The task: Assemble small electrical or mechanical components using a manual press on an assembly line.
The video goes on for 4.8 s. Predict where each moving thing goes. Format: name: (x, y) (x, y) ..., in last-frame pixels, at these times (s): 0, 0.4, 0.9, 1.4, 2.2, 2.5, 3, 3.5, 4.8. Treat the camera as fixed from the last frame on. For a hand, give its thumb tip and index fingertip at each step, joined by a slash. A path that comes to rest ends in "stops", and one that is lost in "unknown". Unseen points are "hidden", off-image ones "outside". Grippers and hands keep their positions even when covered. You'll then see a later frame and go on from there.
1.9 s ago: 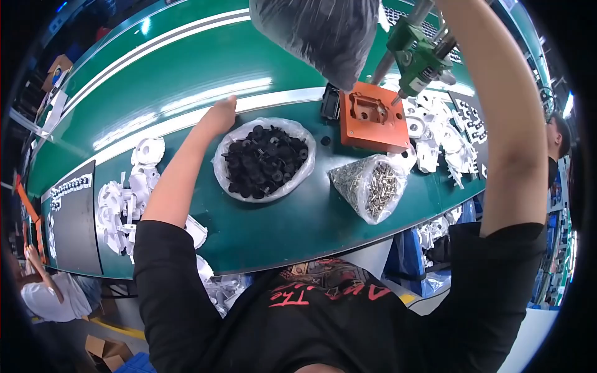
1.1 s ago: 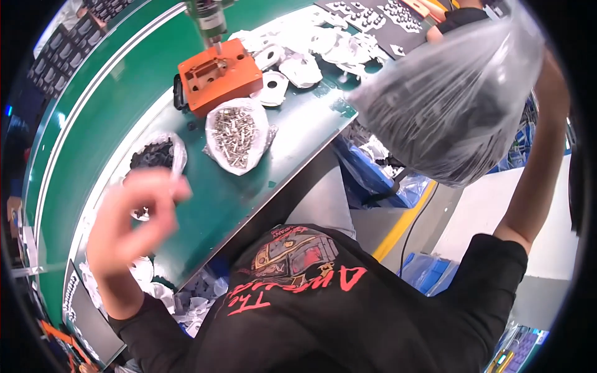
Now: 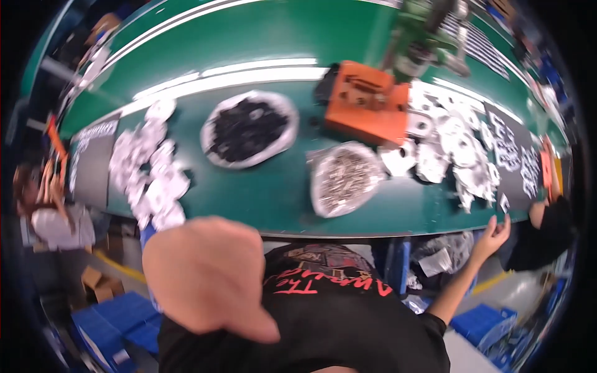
white plastic housing with socket: (169, 215) (168, 221) (178, 213) (193, 211) (302, 197) (317, 179) (371, 91) (376, 97) (367, 100)
white plastic plate with round hole: hidden (473, 161) (477, 173) (322, 222) (316, 209) (331, 178) (376, 96) (378, 102) (368, 105)
left hand: (264, 332)/(251, 316) (162, 219)/(150, 213) (173, 211)/(162, 215) (183, 197)/(186, 195) (299, 209)/(308, 201) (305, 206)/(308, 182) (359, 99)/(363, 96) (359, 104)/(361, 99) (205, 140)/(205, 134)
right hand: (493, 217)/(504, 216) (486, 159)/(493, 154) (479, 184)/(476, 172) (321, 217)/(316, 173) (322, 200)/(321, 151) (332, 179)/(351, 134) (339, 182)/(341, 168) (342, 177)/(341, 165) (344, 173)/(346, 167)

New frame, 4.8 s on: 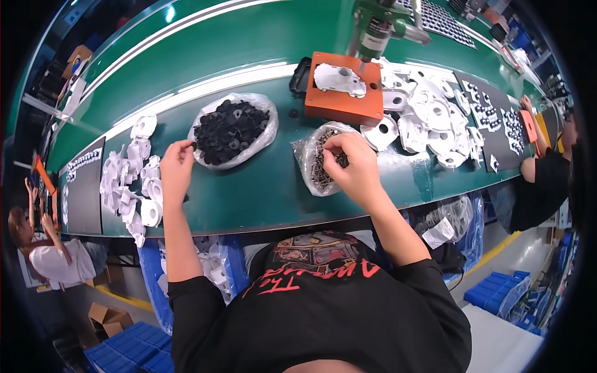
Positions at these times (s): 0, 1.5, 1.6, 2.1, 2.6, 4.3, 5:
white plastic housing with socket: (340, 80) (352, 76) (350, 76) (347, 78) (341, 75) (331, 64) (360, 69)
white plastic plate with round hole: (340, 85) hidden hidden hidden hidden hidden (356, 75)
press lever with red knob: hidden hidden hidden hidden (420, 14) (425, 65) (426, 1)
small black plastic disc: (193, 145) (356, 80) (355, 81) (356, 81) (356, 82) (351, 82) hidden
small metal rivet: (326, 149) (359, 78) (357, 78) (360, 79) (360, 79) hidden hidden
left hand: (190, 148)/(189, 142) (347, 92)/(345, 75) (349, 103)/(345, 83) (349, 115)/(346, 92) (348, 115)/(346, 91) (344, 121)/(342, 93) (348, 85)/(343, 71)
right hand: (329, 153)/(330, 146) (361, 77)/(360, 77) (358, 76)/(359, 77) (359, 76)/(365, 80) (360, 77)/(364, 77) (409, 160)/(419, 146) outside

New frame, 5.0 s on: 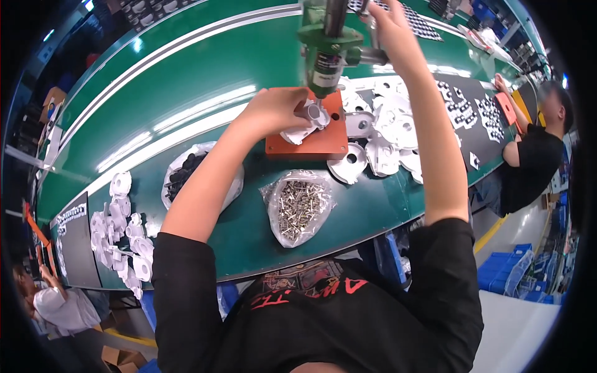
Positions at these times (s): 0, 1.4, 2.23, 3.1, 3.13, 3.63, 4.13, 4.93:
white plastic housing with socket: (308, 120) (261, 79) stops
white plastic plate with round hole: (304, 129) (265, 68) stops
white plastic housing with socket: hidden (146, 228) (269, 233) (266, 226) (266, 226) (274, 233) (263, 162) (312, 112)
white plastic plate with round hole: hidden (371, 170) (284, 226) (278, 230) (277, 231) (282, 237) (270, 164) (316, 117)
left hand: (307, 122)/(300, 105) (144, 234)/(132, 221) (267, 225)/(259, 218) (256, 216)/(255, 209) (256, 216)/(254, 209) (264, 220)/(259, 214) (261, 186)/(250, 182) (301, 122)/(302, 116)
right hand: (374, 2)/outside (399, 160)/(366, 145) (297, 226)/(284, 191) (283, 250)/(279, 190) (283, 250)/(279, 191) (282, 253)/(280, 187) (301, 217)/(314, 152) (295, 210)/(290, 196)

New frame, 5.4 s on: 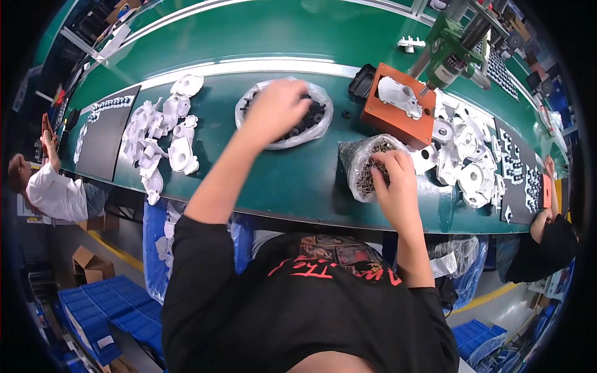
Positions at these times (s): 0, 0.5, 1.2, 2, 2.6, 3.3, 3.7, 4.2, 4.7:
press lever with red knob: (486, 51) (486, 51) (486, 51) (486, 51) (486, 51) (486, 51) (486, 51) (484, 47) (493, 114)
small black plastic disc: hidden (287, 99) (417, 84) (412, 101) stops
small metal rivet: hidden (377, 154) (436, 116) (415, 100) (413, 99) (416, 101) hidden hidden hidden
left hand: (312, 103)/(308, 90) (286, 103)/(285, 93) (411, 78)/(406, 77) (410, 97)/(405, 85) (400, 123)/(397, 96) (399, 128)/(402, 101) (395, 134)/(404, 103) (390, 131)/(404, 105) (387, 132)/(401, 104)
right hand: (376, 169)/(378, 161) (380, 160)/(382, 153) (439, 124)/(439, 120) (417, 98)/(418, 95) (415, 100)/(418, 99) (418, 113)/(416, 100) (437, 115)/(436, 104) (504, 3)/outside (442, 163)/(453, 160)

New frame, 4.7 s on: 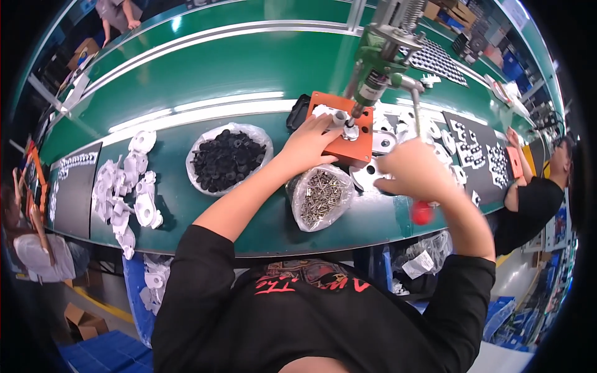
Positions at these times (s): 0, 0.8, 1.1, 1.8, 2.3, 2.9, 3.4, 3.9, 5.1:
white plastic housing with socket: (338, 120) (353, 120) (306, 90) (238, 63) stops
white plastic plate with round hole: hidden hidden (307, 97) (238, 61) stops
white plastic housing with socket: hidden (148, 204) (148, 204) (147, 205) (222, 201) (275, 225) (276, 224) (277, 198) (346, 111)
white plastic plate with round hole: hidden hidden hidden (428, 149) (277, 216) (302, 219) (302, 225) (297, 205) (347, 118)
press lever with red knob: (418, 126) (433, 63) (421, 75) stops
left hand: (333, 157)/(342, 127) (353, 124)/(353, 98) (314, 94)/(288, 82) (157, 197)/(130, 194) (224, 229)/(208, 192) (272, 207)/(268, 188) (273, 207)/(266, 198) (276, 217)/(281, 192) (333, 119)/(334, 111)
right hand: (386, 178)/(398, 172) (429, 57)/(425, 43) (431, 123)/(435, 118) (418, 140)/(440, 133) (284, 239)/(268, 206) (310, 243)/(298, 212) (301, 247)/(297, 216) (285, 231)/(303, 174) (334, 178)/(333, 170)

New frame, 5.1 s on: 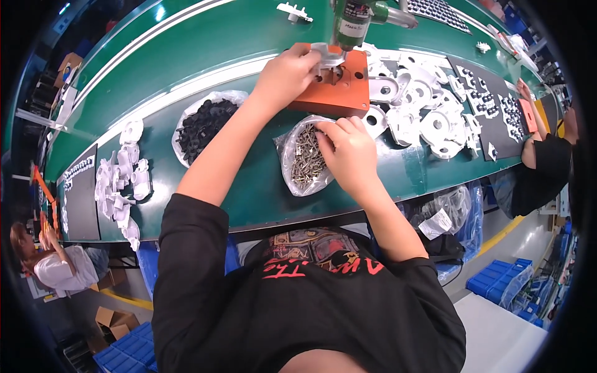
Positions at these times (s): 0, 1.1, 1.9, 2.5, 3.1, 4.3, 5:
white plastic housing with socket: (326, 58) (323, 70) stops
white plastic plate with round hole: (327, 65) (325, 76) stops
small black plastic disc: hidden hidden hidden (199, 127) (199, 115) (317, 40) (340, 69)
small metal rivet: hidden hidden (318, 129) (335, 129) (333, 128) (349, 128) (363, 123)
left hand: (313, 69)/(312, 61) (306, 91)/(312, 77) (191, 123)/(186, 122) (196, 122)/(191, 124) (201, 121)/(199, 111) (317, 39)/(315, 41) (337, 62)/(335, 61)
right hand: (322, 133)/(320, 125) (323, 131)/(325, 128) (322, 132)/(324, 130) (341, 136)/(342, 131) (344, 132)/(338, 124) (361, 132)/(358, 124) (374, 122)/(370, 116)

